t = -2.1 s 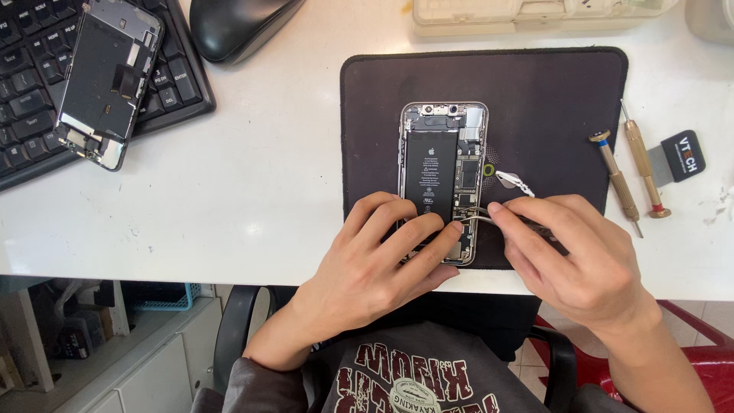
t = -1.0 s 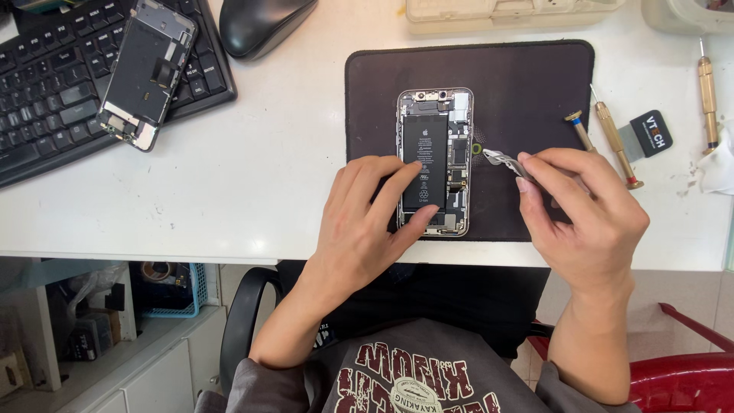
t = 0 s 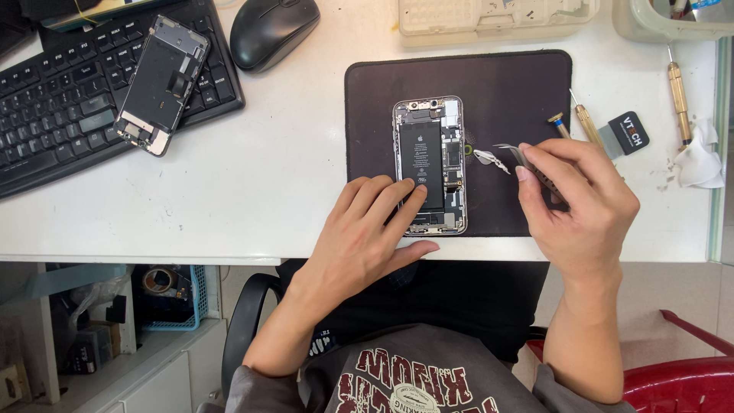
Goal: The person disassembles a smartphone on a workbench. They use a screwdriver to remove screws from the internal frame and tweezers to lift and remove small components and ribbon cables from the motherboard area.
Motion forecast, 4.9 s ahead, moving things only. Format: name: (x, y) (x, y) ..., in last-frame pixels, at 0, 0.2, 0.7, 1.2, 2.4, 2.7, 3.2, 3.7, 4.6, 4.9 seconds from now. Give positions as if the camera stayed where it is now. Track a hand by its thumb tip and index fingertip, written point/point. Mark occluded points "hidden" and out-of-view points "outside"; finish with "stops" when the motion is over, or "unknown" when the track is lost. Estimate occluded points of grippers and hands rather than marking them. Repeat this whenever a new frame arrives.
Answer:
opened smartphone body with battery: (430, 166) (430, 166) (424, 168) (436, 178) (465, 172) (461, 173) (469, 169) (464, 168) stops
curved metal tweezers: (540, 177) (570, 167) (645, 170) hidden hidden (650, 152) stops
gold screwdriver with black band: (679, 95) (679, 95) (679, 95) (679, 95) (679, 95) (679, 95) (686, 80) (560, 125) (466, 118) (460, 124)
left hand: (431, 247)/(418, 190) (407, 231)/(418, 177) (393, 168)/(461, 145) (404, 208)/(452, 97) (423, 217)/(402, 122) (417, 215)/(396, 122) (411, 213)/(386, 118) (407, 218)/(388, 126) stops
right hand: (526, 170)/(530, 151) (552, 154)/(563, 140) (632, 164)/(646, 152) (618, 168)/(618, 143) (614, 148)/(623, 130) (681, 133)/(686, 108) (644, 96)/(660, 83) (560, 78)/(558, 79) (441, 133)/(462, 65) (435, 138)/(455, 73)

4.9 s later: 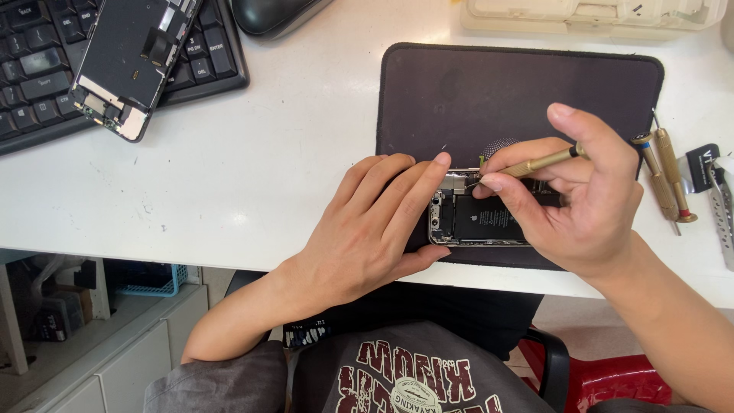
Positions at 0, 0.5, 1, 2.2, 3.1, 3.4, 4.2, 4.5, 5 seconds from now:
gold screwdriver with black band: (532, 165) hidden hidden (518, 185) hidden hidden hidden (508, 191) (512, 164)
left hand: (439, 257)/(441, 157) (438, 254)/(437, 155) (438, 255)/(435, 156) (408, 185)/(391, 196) (412, 195)/(390, 197) (408, 194)/(387, 200) (414, 201)/(388, 209) (414, 203)/(397, 199) (412, 195)/(403, 184)
right hand: (493, 173)/(557, 112) (479, 216)/(508, 197) (480, 225)/(449, 166) (495, 190)/(546, 126) (444, 215)/(469, 197) (450, 224)/(441, 209) (441, 220)/(426, 175) (497, 198)/(478, 157) (494, 177)/(506, 117)

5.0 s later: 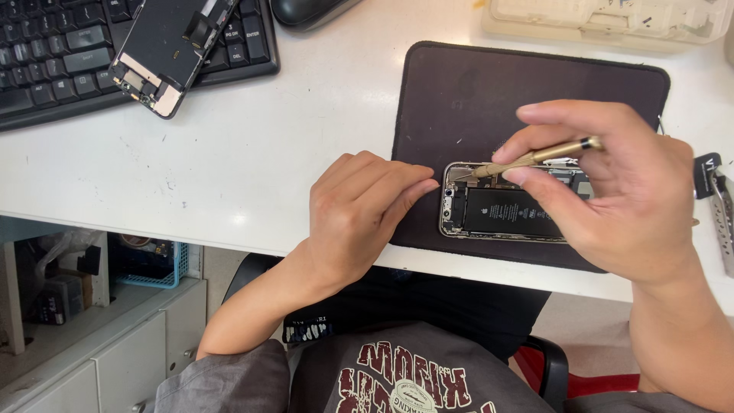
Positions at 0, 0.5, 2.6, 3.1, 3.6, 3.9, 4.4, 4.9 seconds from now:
gold screwdriver with black band: (533, 157) (520, 160) outside (733, 151) (722, 152) (597, 179) (572, 177) (572, 176)
small silver camera cover plate: (460, 174) (460, 174) (460, 174) (460, 174) (460, 174) (460, 174) (473, 180) (473, 186)
left hand: (433, 184)/(426, 172) (426, 181)/(411, 193) unknown
right hand: (516, 168)/(533, 108) (503, 170)/(512, 110) (708, 154)/outside (692, 155)/outside (692, 155)/outside (584, 176)/(628, 131) (553, 175)/(583, 135) (557, 173)/(585, 133)

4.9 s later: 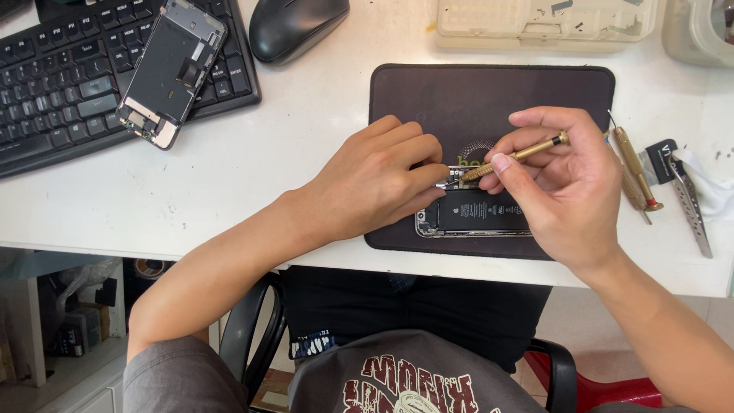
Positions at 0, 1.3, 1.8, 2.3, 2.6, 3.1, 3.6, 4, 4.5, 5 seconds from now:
gold screwdriver with black band: (512, 157) (524, 161) (533, 163) (553, 160) (529, 147) (476, 165) (473, 167) (511, 158) (479, 178) (488, 170)
left hand: (436, 196)/(439, 175) (440, 179)/(435, 178) unknown
right hand: (499, 157)/(514, 118) (507, 158)/(524, 123) (520, 161)/(542, 121) (544, 155)/(571, 109) (508, 166)/(504, 152) (462, 176)/(463, 158) (462, 178)/(465, 159) (479, 170)/(476, 157) (461, 188)/(461, 172) (469, 177)/(472, 161)

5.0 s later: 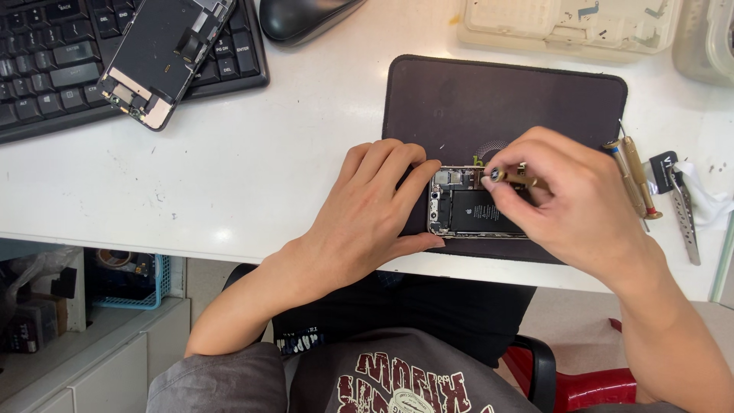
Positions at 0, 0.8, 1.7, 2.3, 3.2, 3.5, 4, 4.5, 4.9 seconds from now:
gold screwdriver with black band: (513, 178) (541, 145) (535, 137) (526, 129) (513, 169) (500, 169) (508, 118) (496, 196) (482, 215)
right hand: (492, 184)/(496, 168) (509, 151)/(570, 82) (506, 144)/(549, 105) (503, 134)/(539, 95) (481, 174)/(514, 153) (480, 169)/(510, 164) (490, 121)/(514, 85) (483, 189)/(478, 165) (454, 199)/(463, 172)

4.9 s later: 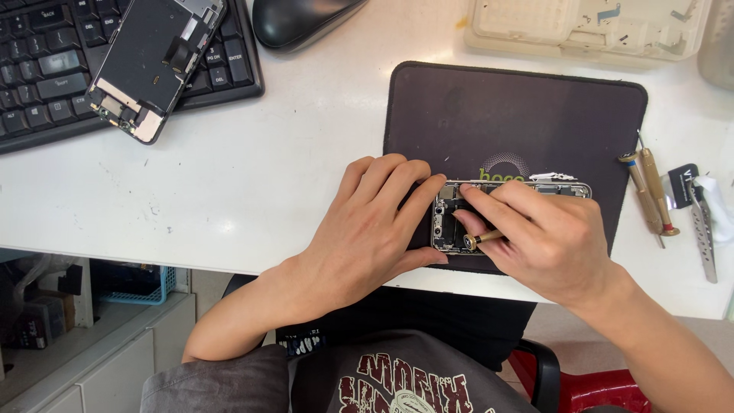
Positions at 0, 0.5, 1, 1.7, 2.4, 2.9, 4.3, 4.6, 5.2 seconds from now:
gold screwdriver with black band: (487, 236) (487, 216) (545, 156) (520, 180) (512, 130) (508, 131) (617, 89) (576, 13) (579, 28)
dual rear camera module: (452, 193) (452, 193) (452, 193) (452, 193) (452, 193) (457, 193) (578, 12) hidden hidden
left hand: (437, 265)/(438, 180) (437, 266)/(438, 182) (438, 266)/(439, 180) (439, 266)/(439, 180) (439, 266)/(441, 180) (438, 264)/(449, 189) (437, 267)/(441, 166) stops
right hand: (459, 218)/(469, 192) (468, 212)/(479, 193) (552, 143)/(526, 125) (490, 186)/(540, 136) (498, 136)/(512, 78) (495, 135)/(511, 75) (620, 65)/(612, 69) outside/(611, 4) (602, 2)/(612, 22)

